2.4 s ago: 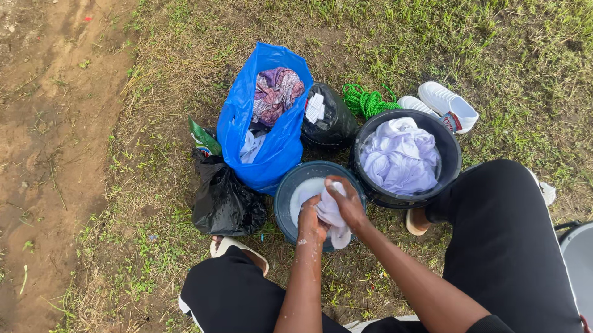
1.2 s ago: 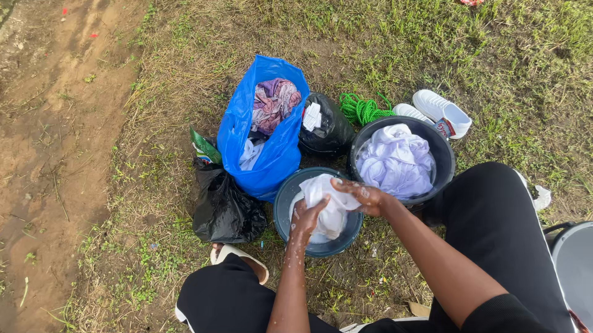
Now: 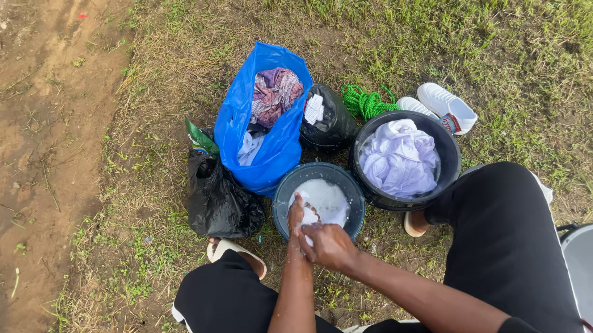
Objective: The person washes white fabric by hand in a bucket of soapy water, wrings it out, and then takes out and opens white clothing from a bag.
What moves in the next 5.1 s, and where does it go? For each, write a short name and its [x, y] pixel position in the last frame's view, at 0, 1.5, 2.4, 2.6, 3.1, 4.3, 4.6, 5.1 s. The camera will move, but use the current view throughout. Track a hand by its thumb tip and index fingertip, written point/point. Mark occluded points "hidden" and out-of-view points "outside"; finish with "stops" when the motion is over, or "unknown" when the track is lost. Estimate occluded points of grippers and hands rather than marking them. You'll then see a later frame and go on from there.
white tank top: [309, 220] [322, 163] [313, 172] [308, 169] [305, 171] [299, 184] [297, 161] [306, 200]
left hand: [301, 193]/[313, 193] [216, 132]/[199, 137] [172, 127]/[158, 122] [157, 106]/[164, 124] [171, 94]/[174, 97] [272, 120]/[273, 130] [261, 107]/[272, 113] [270, 176]/[277, 174]
right hand: [304, 236]/[309, 237] [409, 27]/[403, 23] outside outside outside [336, 131]/[318, 125] [313, 202]/[299, 169] [315, 170]/[303, 160]

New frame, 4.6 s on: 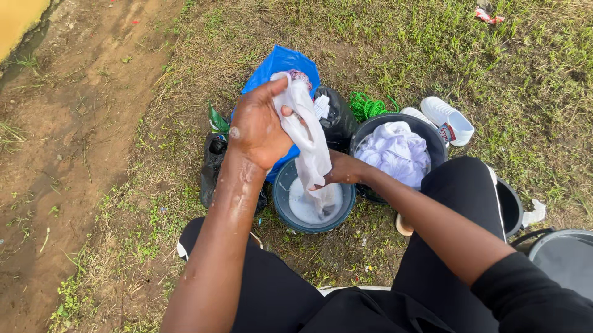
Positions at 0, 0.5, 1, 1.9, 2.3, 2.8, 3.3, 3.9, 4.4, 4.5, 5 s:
white tank top: [310, 143] [316, 186] [313, 200] [324, 191] [326, 190] [328, 175] [324, 177] [322, 185] [318, 191] [316, 187] [324, 191]
left hand: [285, 88]/[293, 94] [287, 164]/[293, 164] [305, 182]/[316, 190] [309, 183]/[321, 181] [291, 165]/[294, 170] [259, 154]/[291, 146] [281, 154]/[302, 153] [302, 170]/[321, 177] [312, 178]/[319, 182] [309, 177]/[317, 181] [314, 177]/[322, 178]
right hand: [322, 187]/[313, 159] [325, 155]/[316, 151] [312, 180]/[312, 183] [325, 166]/[322, 167] [340, 179]/[330, 173] [356, 179]/[346, 167] [327, 196]/[327, 198] [319, 161]/[319, 169] [299, 178]/[312, 179] [300, 175]/[312, 181] [306, 168]/[313, 176]

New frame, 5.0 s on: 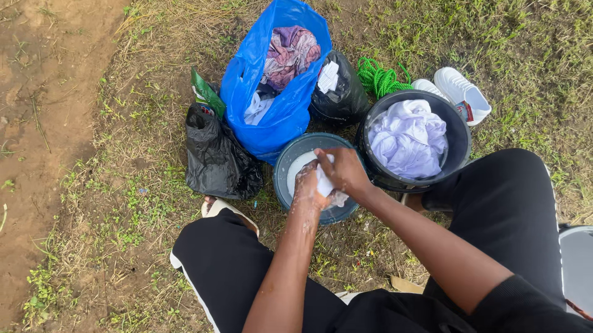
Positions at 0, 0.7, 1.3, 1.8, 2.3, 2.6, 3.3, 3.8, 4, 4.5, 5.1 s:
white tank top: [327, 181] [324, 201] [323, 175] [331, 187] [336, 169] [330, 180] [329, 188] [325, 188] [322, 181] [324, 165] [349, 151]
left hand: [315, 162]/[324, 164] [312, 156]/[332, 165] [296, 158]/[318, 166] [297, 160]/[311, 163] [340, 174]/[341, 181] [302, 166]/[311, 162] [297, 161]/[306, 159] [311, 171]/[323, 173] [313, 168]/[323, 170] [266, 129]/[265, 143] [273, 112]/[311, 124]
right hand: [311, 157]/[316, 164] [329, 180]/[342, 178] [304, 194]/[330, 171] [334, 164]/[331, 162] [343, 161]/[334, 160] [356, 171]/[351, 170] [341, 194]/[340, 187] [319, 186]/[316, 189] [317, 176]/[321, 173] [364, 133]/[379, 128] [399, 128]/[381, 121]

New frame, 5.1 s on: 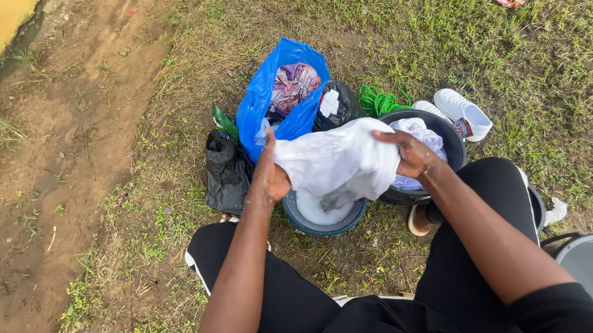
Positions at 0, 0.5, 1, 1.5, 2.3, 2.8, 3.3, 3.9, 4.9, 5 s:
white tank top: [335, 162] [343, 178] [340, 176] [343, 174] [315, 177] [310, 163] [327, 171] [333, 204] [332, 187] [330, 182]
left hand: [267, 134]/[302, 142] [303, 164]/[316, 159] [292, 161]/[298, 157] [320, 182]/[308, 164] [271, 158]/[261, 157] [243, 147]/[236, 143] [288, 169]/[311, 167] [307, 185]/[330, 183] [316, 168]/[319, 175] [317, 173]/[317, 183]
right hand: [375, 139]/[362, 135] [371, 148]/[359, 147] [375, 143]/[362, 143] [383, 139]/[370, 139] [373, 168]/[372, 153] [372, 137]/[382, 130] [348, 146]/[346, 147] [325, 171]/[320, 173] [339, 160]/[330, 170] [336, 167]/[331, 166]

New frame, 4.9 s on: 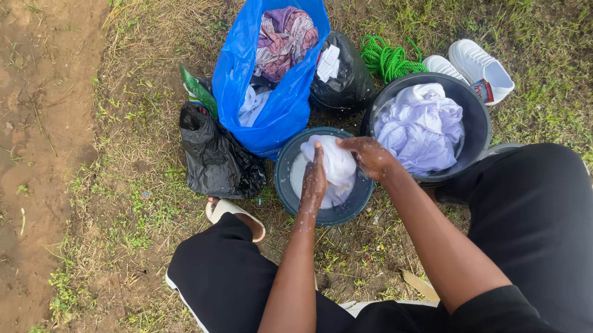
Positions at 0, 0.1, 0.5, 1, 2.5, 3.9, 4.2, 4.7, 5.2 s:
white tank top: [335, 168] [333, 162] [324, 167] [318, 184] [336, 176] [324, 195] [335, 187] [331, 189] [322, 166]
left hand: [317, 147]/[319, 152] [317, 152]/[317, 160] [290, 156]/[298, 151] [307, 161]/[315, 159] [309, 142]/[322, 169] [302, 163]/[314, 161] [304, 160]/[324, 161] [318, 156]/[329, 163] [324, 158]/[310, 154]
right hand: [344, 137]/[333, 147] [340, 147]/[335, 143] [343, 179]/[344, 157] [304, 188]/[318, 170] [336, 142]/[331, 143] [341, 202]/[327, 169] [347, 153]/[333, 152] [305, 147]/[323, 148] [322, 123]/[321, 114]

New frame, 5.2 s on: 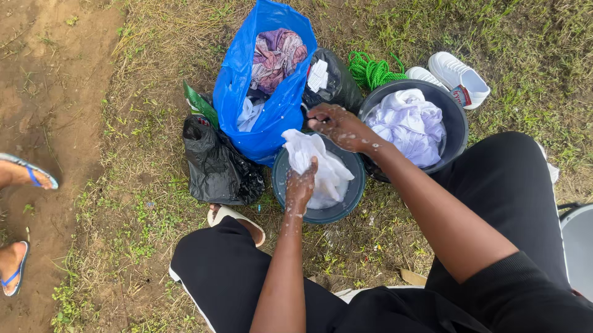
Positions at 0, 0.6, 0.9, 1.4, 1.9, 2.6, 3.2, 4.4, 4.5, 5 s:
white tank top: [317, 166] [332, 186] [333, 194] [343, 183] [315, 158] [333, 162] [335, 161] [300, 132] [303, 134] [332, 134]
left hand: [318, 158]/[306, 157] [303, 152]/[329, 158] [288, 157]/[324, 173] [331, 187]/[333, 145] [325, 159]/[328, 139] [334, 178]/[328, 153] [330, 157]/[338, 133] [316, 133]/[312, 144] [320, 131]/[317, 145] [336, 127]/[337, 112]
right hand: [314, 125]/[314, 118] [352, 140]/[327, 152] [319, 172]/[321, 172] [333, 172]/[345, 128] [365, 141]/[338, 114] [352, 172]/[350, 155] [341, 181]/[343, 183] [296, 188]/[320, 149] [309, 168]/[325, 136] [317, 163]/[325, 137]

